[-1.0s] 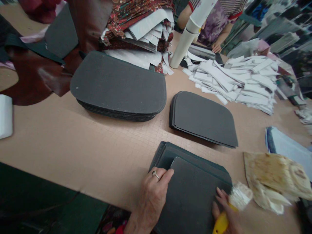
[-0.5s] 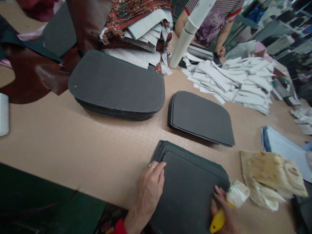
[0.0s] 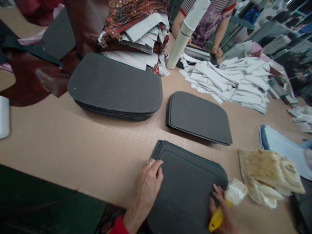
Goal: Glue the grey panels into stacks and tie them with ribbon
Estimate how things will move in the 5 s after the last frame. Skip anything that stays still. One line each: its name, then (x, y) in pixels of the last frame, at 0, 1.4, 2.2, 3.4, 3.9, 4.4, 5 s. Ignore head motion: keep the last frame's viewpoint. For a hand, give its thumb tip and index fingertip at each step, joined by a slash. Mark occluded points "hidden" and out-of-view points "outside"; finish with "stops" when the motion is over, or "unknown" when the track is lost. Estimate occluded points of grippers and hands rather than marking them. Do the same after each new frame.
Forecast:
yellow-handled glue brush: (226, 205) (225, 205) (222, 201) (244, 214) (220, 201) (217, 197) (215, 195)
stack of dark grey panels: (185, 192) (190, 198) (196, 203) (196, 200) (193, 209) (190, 198) (187, 189)
left hand: (158, 169)/(163, 163) (171, 178)/(177, 163) (201, 194)/(200, 172) (160, 192)/(155, 172) (166, 193)/(169, 174) (168, 171)/(167, 153) (172, 167)/(170, 147)
right hand: (210, 202)/(212, 193) (210, 199)/(210, 191) (212, 201)/(209, 190) (227, 212)/(231, 196) (204, 197)/(208, 186) (200, 192)/(205, 183) (199, 191)/(203, 184)

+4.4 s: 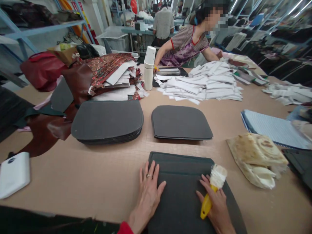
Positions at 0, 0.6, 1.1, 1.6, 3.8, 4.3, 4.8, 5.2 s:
yellow-handled glue brush: (212, 191) (215, 192) (213, 186) (214, 191) (288, 164) (282, 158) (288, 164) (293, 170)
stack of dark grey panels: (186, 198) (183, 191) (183, 189) (183, 191) hidden hidden (188, 191) (190, 200)
left hand: (161, 178)/(158, 162) (164, 173)/(159, 156) (158, 174)/(153, 158) (153, 168)/(149, 154) unknown
right hand: (197, 191)/(199, 181) (199, 191)/(202, 184) (197, 187)/(199, 178) (199, 191)/(201, 181) (285, 166)/(284, 172) (279, 160)/(280, 161) unknown

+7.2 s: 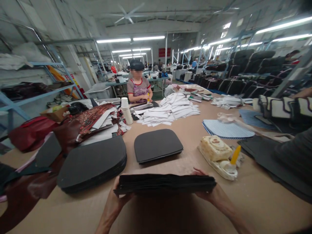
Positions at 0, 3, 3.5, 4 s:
stack of dark grey panels: (165, 184) (95, 160) (99, 162) (98, 162)
left hand: (132, 189)/(126, 174) (65, 160)/(65, 162) unknown
right hand: (194, 190)/(193, 169) (107, 144)/(113, 142) (112, 145)/(120, 140) (124, 160)/(131, 156)

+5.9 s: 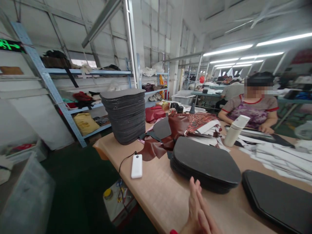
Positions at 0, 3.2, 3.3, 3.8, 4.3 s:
single grey panel: (162, 129) (160, 128) (160, 129) (160, 120) (173, 123)
right hand: (197, 207)/(192, 192) (165, 127)/(168, 124) (165, 128)/(168, 125) (164, 113)/(162, 112) (189, 125)/(180, 125)

